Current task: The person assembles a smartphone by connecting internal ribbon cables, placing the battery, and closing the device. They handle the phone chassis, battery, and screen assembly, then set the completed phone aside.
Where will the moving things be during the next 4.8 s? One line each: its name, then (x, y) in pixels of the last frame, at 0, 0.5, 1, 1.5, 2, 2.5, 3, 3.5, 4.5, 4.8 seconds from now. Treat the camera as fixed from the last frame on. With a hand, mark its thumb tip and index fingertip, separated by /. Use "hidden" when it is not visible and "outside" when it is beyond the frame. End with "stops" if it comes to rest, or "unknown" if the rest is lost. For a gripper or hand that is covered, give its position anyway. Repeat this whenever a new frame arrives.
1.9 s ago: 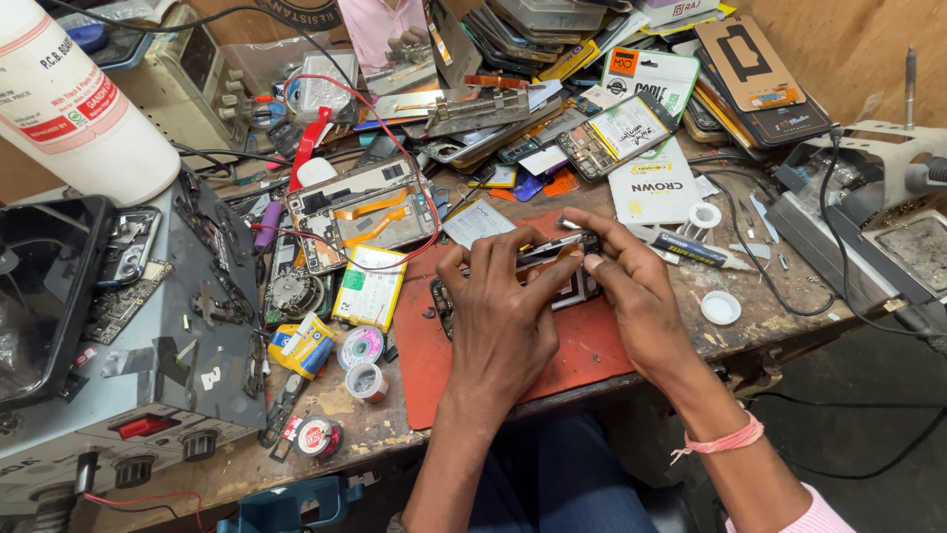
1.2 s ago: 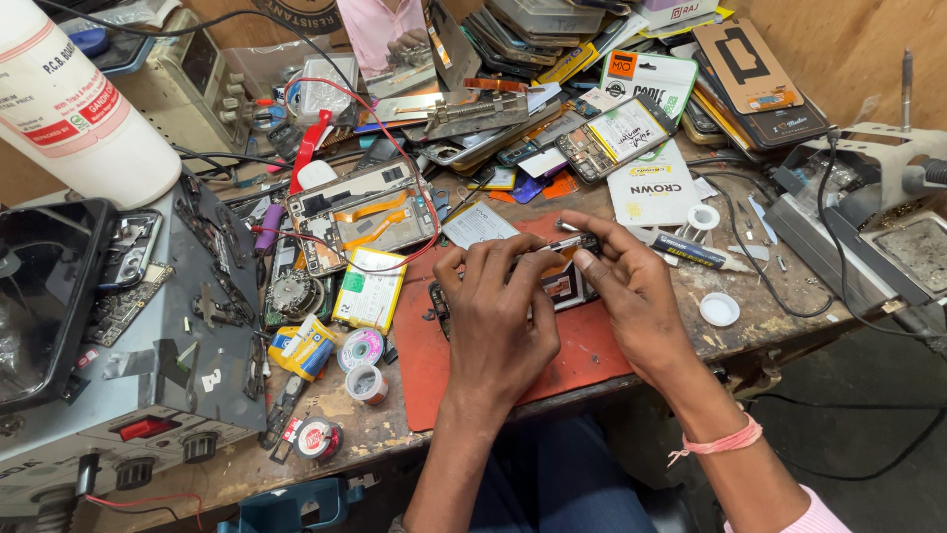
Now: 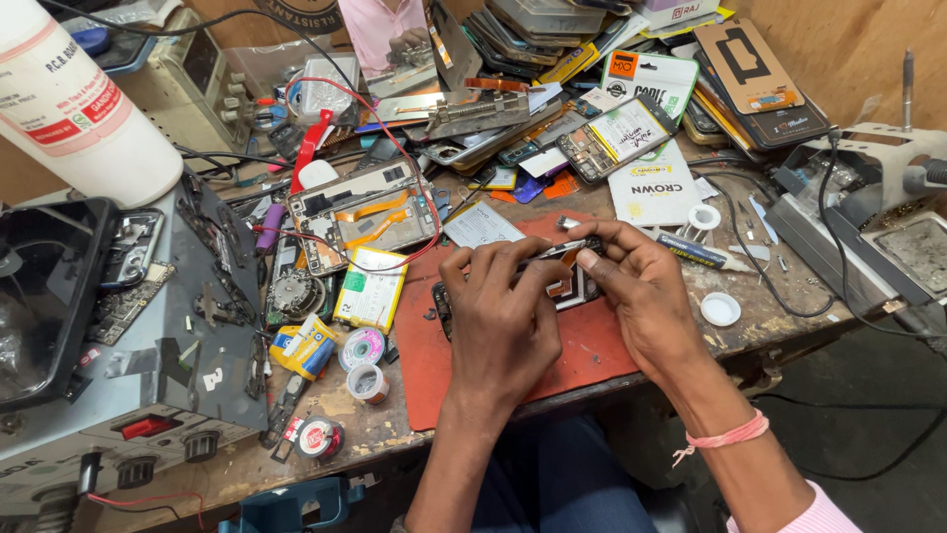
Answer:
left hand: (537, 289)/(559, 272) (507, 267)/(484, 220) (493, 261)/(466, 222) (499, 264)/(467, 229) (492, 257)/(471, 233) (494, 263)/(467, 225) (497, 263)/(467, 221) (498, 260)/(468, 220) (494, 264)/(474, 240) (492, 262)/(475, 243)
right hand: (582, 256)/(574, 231) (599, 245)/(595, 214) (599, 247)/(595, 212) (599, 249)/(595, 214) (600, 248)/(595, 214) (601, 245)/(596, 213) (602, 244)/(597, 212) (604, 244)/(599, 211) (598, 247)/(592, 213) (597, 247)/(589, 219)

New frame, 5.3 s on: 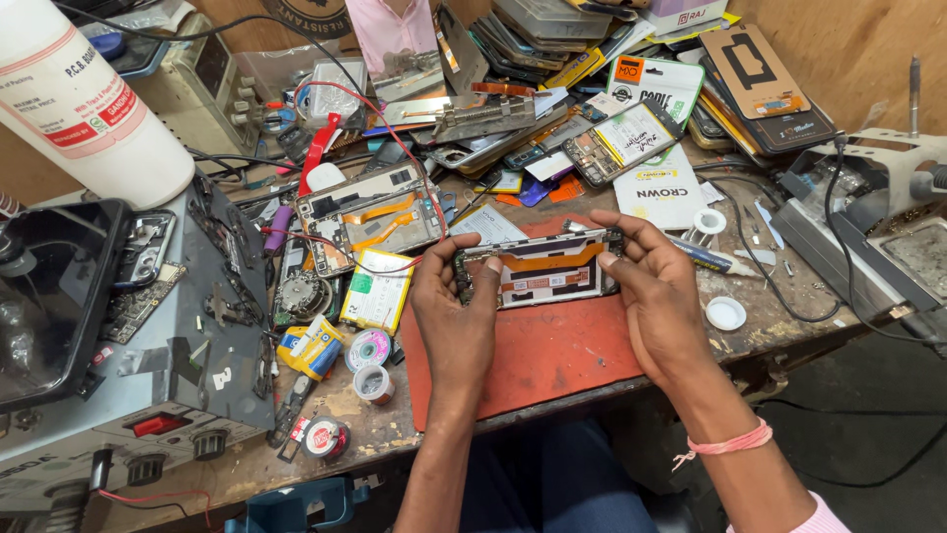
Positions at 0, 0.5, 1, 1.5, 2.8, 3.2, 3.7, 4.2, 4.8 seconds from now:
open smartphone chassis with orange ribbon cables: (539, 269) (537, 270) (538, 271) (539, 272) (538, 272) (516, 278) (536, 262) stops
left hand: (495, 262)/(478, 242) (496, 262)/(479, 243) (495, 260)/(479, 242) (498, 260)/(481, 242) (497, 267)/(484, 244) (474, 265)/(456, 247) (458, 250)/(458, 223) (528, 276)/(470, 199) (527, 273)/(475, 199)
right hand: (602, 258)/(593, 216) (601, 252)/(594, 222) (604, 251)/(593, 222) (605, 245)/(593, 224) (587, 258)/(594, 222) (554, 318)/(546, 225) (543, 313)/(557, 228) (551, 295)/(557, 239) (543, 306)/(548, 245)

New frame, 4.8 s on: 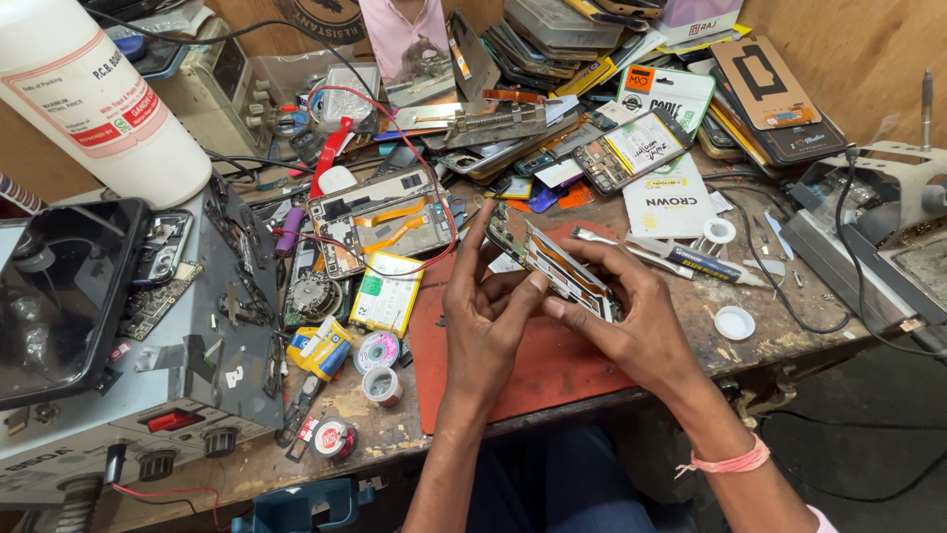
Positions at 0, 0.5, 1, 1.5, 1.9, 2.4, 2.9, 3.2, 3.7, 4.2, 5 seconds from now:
open smartphone chassis with orange ribbon cables: (552, 262) (551, 261) (548, 259) (542, 263) (541, 262) (562, 252) (558, 243) (552, 255) (552, 256) (549, 263) (545, 265)
left hand: (538, 277)/(488, 203) (541, 280)/(487, 198) (525, 278)/(488, 200) (509, 276)/(487, 206) (509, 258)/(497, 216) (583, 329)/(544, 212) (515, 288)/(538, 236) (512, 292)/(536, 247) (547, 282)/(540, 249) (548, 274)/(541, 253) (537, 282)/(546, 263)
right hand: (553, 310)/(559, 250) (554, 309)/(557, 247) (548, 316)/(558, 244) (541, 326)/(560, 243) (543, 318)/(561, 236) (562, 295)/(578, 224) (587, 253)/(600, 194) (591, 252)/(591, 194) (585, 253)/(591, 196) (582, 260)/(587, 197) (574, 258)/(576, 206)

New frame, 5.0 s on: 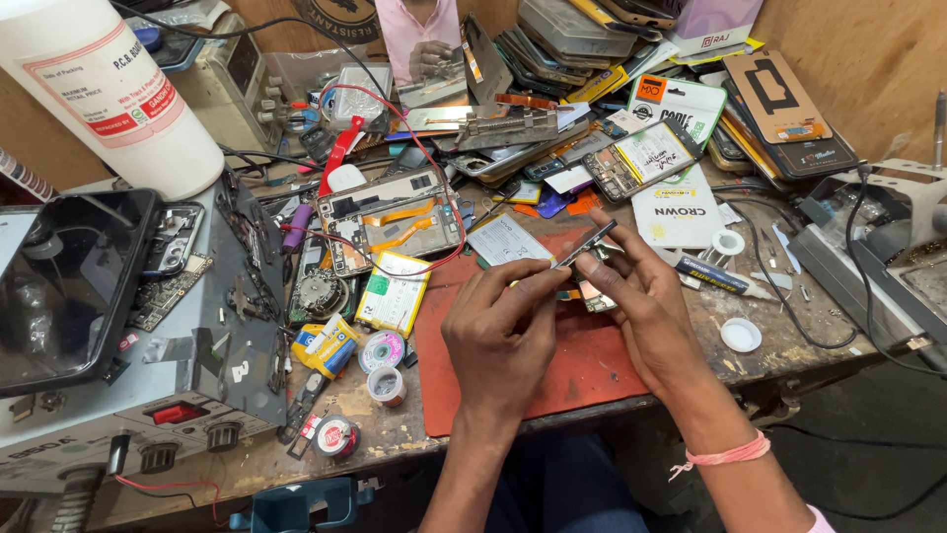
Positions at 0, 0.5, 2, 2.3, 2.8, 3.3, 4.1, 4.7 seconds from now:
open smartphone chassis with orange ribbon cables: (559, 271) (562, 272) (541, 257) (539, 256) (555, 266) (563, 304) (556, 265) (543, 329)
left hand: (551, 287)/(561, 269) (552, 291)/(565, 273) (526, 278)/(525, 254) (525, 277)/(523, 251) (558, 290)/(540, 259) (547, 283)/(536, 259) (459, 259)/(469, 245) (435, 265)/(445, 253)
right hand: (588, 264)/(590, 213) (593, 267)/(586, 220) (627, 291)/(591, 217) (613, 270)/(591, 227) (614, 250)/(618, 230) (607, 254)/(606, 234) (549, 315)/(568, 238) (567, 375)/(538, 287)

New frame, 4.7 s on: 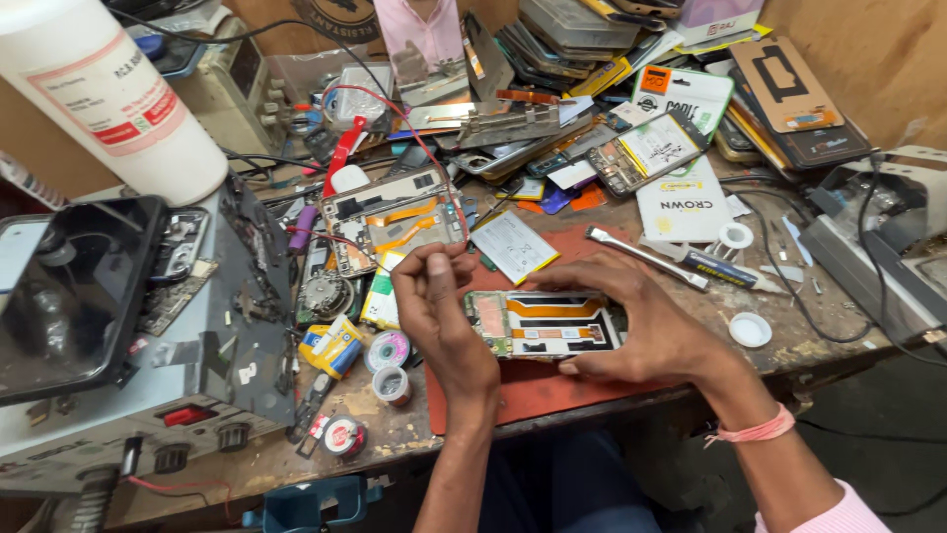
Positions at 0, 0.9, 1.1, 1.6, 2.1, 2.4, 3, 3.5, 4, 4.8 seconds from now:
open smartphone chassis with orange ribbon cables: (545, 324) (547, 318) (547, 321) (549, 317) (547, 313) (543, 316) (536, 312) (535, 313) (555, 307) (557, 312)
white phone battery with yellow edges: (513, 246) (513, 246) (513, 246) (513, 246) (513, 246) (513, 246) (513, 246) (498, 223) (573, 221) (568, 248)
left hand: (434, 261)/(445, 249) (520, 353)/(509, 274) (524, 353)/(516, 275) (521, 354)/(519, 282) (522, 353)/(498, 273) (509, 339)/(501, 308) (497, 336)/(491, 325) (467, 319)/(480, 304) (481, 326)/(492, 312) (515, 324)/(499, 292)
right hand: (569, 370)/(539, 282) (567, 368)/(532, 276) (564, 359)/(536, 279) (565, 355)/(543, 277) (561, 349)/(547, 266) (557, 350)/(542, 271) (532, 285)/(539, 246) (521, 242)/(533, 242) (640, 211)/(615, 227) (600, 249)/(595, 232)

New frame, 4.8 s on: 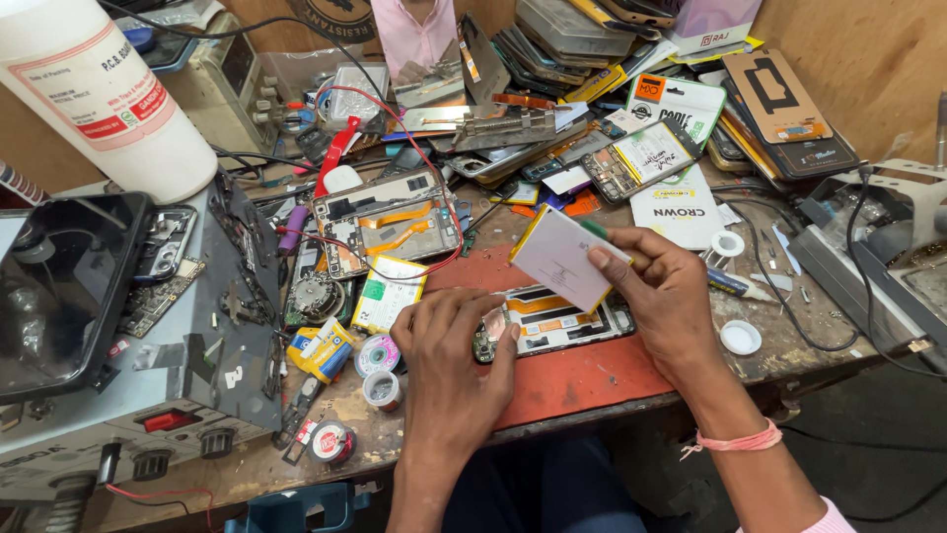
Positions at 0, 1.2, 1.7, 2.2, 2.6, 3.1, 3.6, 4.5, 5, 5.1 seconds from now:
open smartphone chassis with orange ribbon cables: (553, 321) (545, 318) (542, 317) (537, 304) (542, 309) (545, 310) (541, 309) stops
white phone battery with yellow edges: (567, 259) (557, 313) (553, 316) (549, 302) (556, 306) (559, 305) (553, 303) (547, 302) stops
left hand: (512, 333)/(495, 300) (540, 358)/(505, 291) (535, 351)/(508, 298) (533, 337)/(503, 282) (532, 335)/(496, 274) (516, 319)/(502, 285) (493, 306)/(495, 287) (487, 310)/(496, 296) stops
right hand: (596, 258)/(591, 240) (559, 336)/(570, 311) (556, 343)/(556, 306) (557, 327)/(545, 272) (563, 334)/(549, 283) (568, 332)/(541, 281) (563, 347)/(515, 300) (565, 343)/(517, 299) (552, 346)/(509, 288) (552, 347)/(507, 288)

